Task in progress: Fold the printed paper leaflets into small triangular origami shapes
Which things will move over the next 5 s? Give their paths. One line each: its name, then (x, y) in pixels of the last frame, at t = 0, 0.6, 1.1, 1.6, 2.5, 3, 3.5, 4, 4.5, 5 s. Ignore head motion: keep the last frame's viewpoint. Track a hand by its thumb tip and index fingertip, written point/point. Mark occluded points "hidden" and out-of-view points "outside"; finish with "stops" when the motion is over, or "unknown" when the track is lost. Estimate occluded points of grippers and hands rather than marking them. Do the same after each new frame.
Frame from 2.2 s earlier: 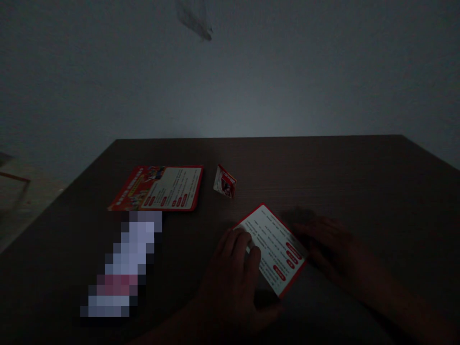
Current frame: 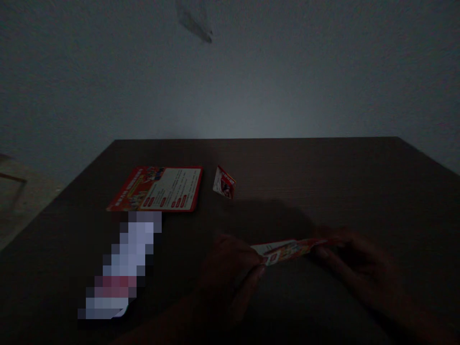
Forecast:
red and white folded leaflet: (288, 250) (286, 254) (283, 255) (284, 254) (281, 254) (283, 258) (282, 259) (281, 256) (283, 251) (287, 249)
left hand: (257, 267)/(263, 269) (253, 257)/(262, 252) (266, 271)/(272, 263) (262, 273)/(268, 262) (258, 253)/(261, 253) (259, 261)/(262, 234) (269, 306)/(258, 221) (277, 315)/(266, 225) (279, 297)/(274, 274) (281, 304)/(275, 260)
right hand: (319, 248)/(316, 247) (299, 236)/(300, 222) (292, 262)/(279, 254) (292, 262)/(278, 254) (280, 273)/(266, 262) (281, 276)/(267, 266) (280, 277)/(268, 269) (280, 274)/(265, 262) (292, 275)/(274, 254) (308, 276)/(286, 259)

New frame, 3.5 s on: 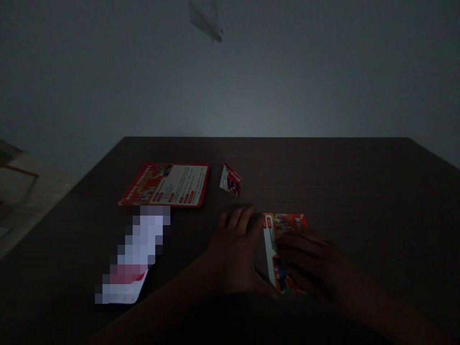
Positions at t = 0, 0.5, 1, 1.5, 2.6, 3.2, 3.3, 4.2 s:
red and white folded leaflet: (290, 253) (289, 249) (291, 245) (295, 244) (285, 233) (289, 232) (289, 231) (290, 235)
left hand: (278, 294)/(266, 217) (285, 303)/(275, 221) (288, 286)/(282, 266) (290, 293)/(284, 253) (266, 251)/(272, 249) (265, 247)/(268, 224) (265, 248)/(267, 223) (266, 244)/(261, 222)
right hand: (288, 269)/(276, 262) (288, 266)/(274, 255) (299, 267)/(283, 248) (314, 269)/(294, 252) (309, 255)/(300, 254) (301, 241)/(298, 241) (301, 240)/(297, 239) (301, 238)/(293, 238)

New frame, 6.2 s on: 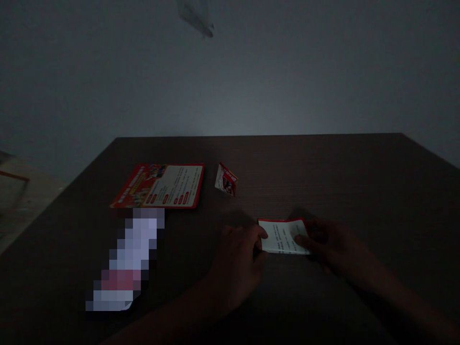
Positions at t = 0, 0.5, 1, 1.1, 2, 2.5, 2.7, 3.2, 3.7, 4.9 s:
red and white folded leaflet: (283, 237) (296, 250) (305, 275) (309, 282) (288, 276) (287, 277) (288, 280) (288, 278) (286, 277) (290, 273)
left hand: (260, 256)/(268, 242) (272, 251)/(277, 239) (282, 256)/(277, 261) (285, 259)/(279, 266) (274, 249)/(272, 261) (271, 245)/(271, 257) (269, 249)/(270, 248) (268, 247)/(270, 253) (267, 248)/(270, 256) (269, 257)/(278, 259)
right hand: (295, 235)/(295, 236) (302, 246)/(294, 244) (317, 242)/(301, 252) (310, 256)/(295, 258) (295, 248)/(290, 253) (297, 249)/(291, 257) (297, 249)/(289, 254) (297, 248)/(290, 254) (299, 253)/(294, 262) (308, 257)/(307, 251)

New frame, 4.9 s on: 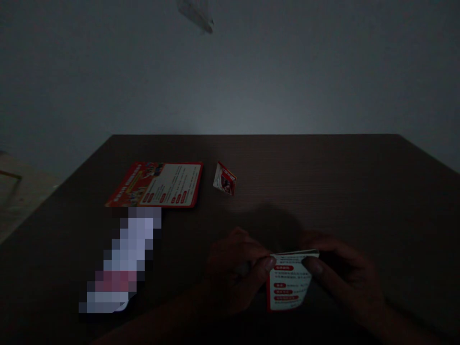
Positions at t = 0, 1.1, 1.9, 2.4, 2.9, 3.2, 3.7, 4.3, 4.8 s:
red and white folded leaflet: (290, 278) (287, 276) (286, 280) (286, 277) (286, 272) (287, 269) (291, 262) (283, 258) (302, 261)
left hand: (269, 261)/(278, 264) (269, 256)/(276, 263) (269, 258)/(276, 266) (266, 257)/(275, 266) (270, 266)/(281, 268) (270, 267)/(281, 268) (286, 294)/(287, 274) (275, 291)/(290, 298) (252, 252)/(258, 244)
right hand: (309, 261)/(308, 256) (313, 265)/(308, 265) (315, 264)/(310, 264) (320, 262)/(316, 262) (322, 269)/(318, 268) (327, 272)/(322, 271) (333, 289)/(318, 294) (330, 306)/(306, 309) (345, 259)/(341, 257)

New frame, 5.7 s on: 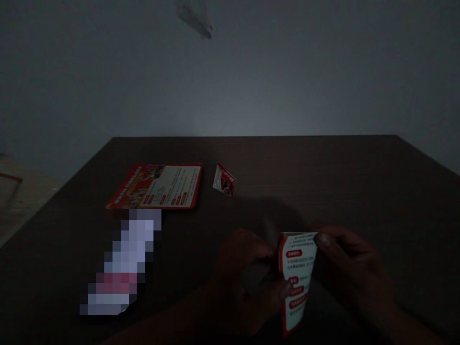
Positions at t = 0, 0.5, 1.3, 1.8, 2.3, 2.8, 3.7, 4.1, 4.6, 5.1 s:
red and white folded leaflet: (296, 275) (299, 278) (282, 280) (279, 280) (278, 275) (277, 275) (278, 273) (277, 270) stops
left hand: (284, 282)/(284, 262) (288, 295)/(287, 261) (270, 251)/(272, 264) (267, 248)/(261, 272) (265, 242)/(260, 268) (264, 240)/(262, 264) (262, 239)/(263, 261) (262, 238)/(261, 259) (261, 236)/(262, 258) (261, 234)/(263, 253)
right hand: (318, 239)/(314, 239) (318, 237)/(312, 240) (308, 252)/(304, 253) (305, 251)/(305, 257) (302, 252)/(300, 259) (298, 253)/(298, 268) (296, 255)/(296, 276) (294, 258)/(282, 266) (292, 260)/(275, 262) (291, 262)/(272, 262)

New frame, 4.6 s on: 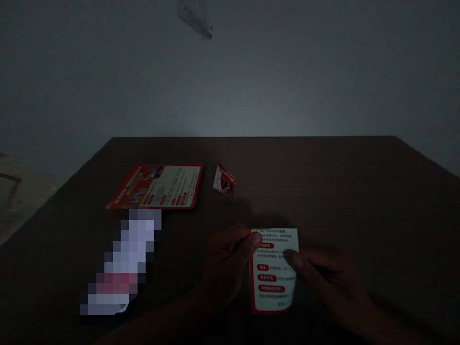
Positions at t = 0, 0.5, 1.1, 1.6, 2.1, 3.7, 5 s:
red and white folded leaflet: (274, 270) (273, 269) (273, 263) (271, 260) (269, 254) (264, 246) (261, 241)
left hand: (259, 236)/(260, 258) (259, 235)/(261, 253) (257, 232)/(263, 247) (255, 230)/(260, 244) (252, 228)/(260, 239) (247, 221)/(253, 225) (243, 217)/(249, 219)
right hand: (289, 260)/(273, 261) (289, 261)/(269, 262) (286, 262)/(270, 268) (285, 262)/(274, 276) (285, 261)/(277, 281) (282, 264)/(284, 288) (284, 263)/(294, 296)

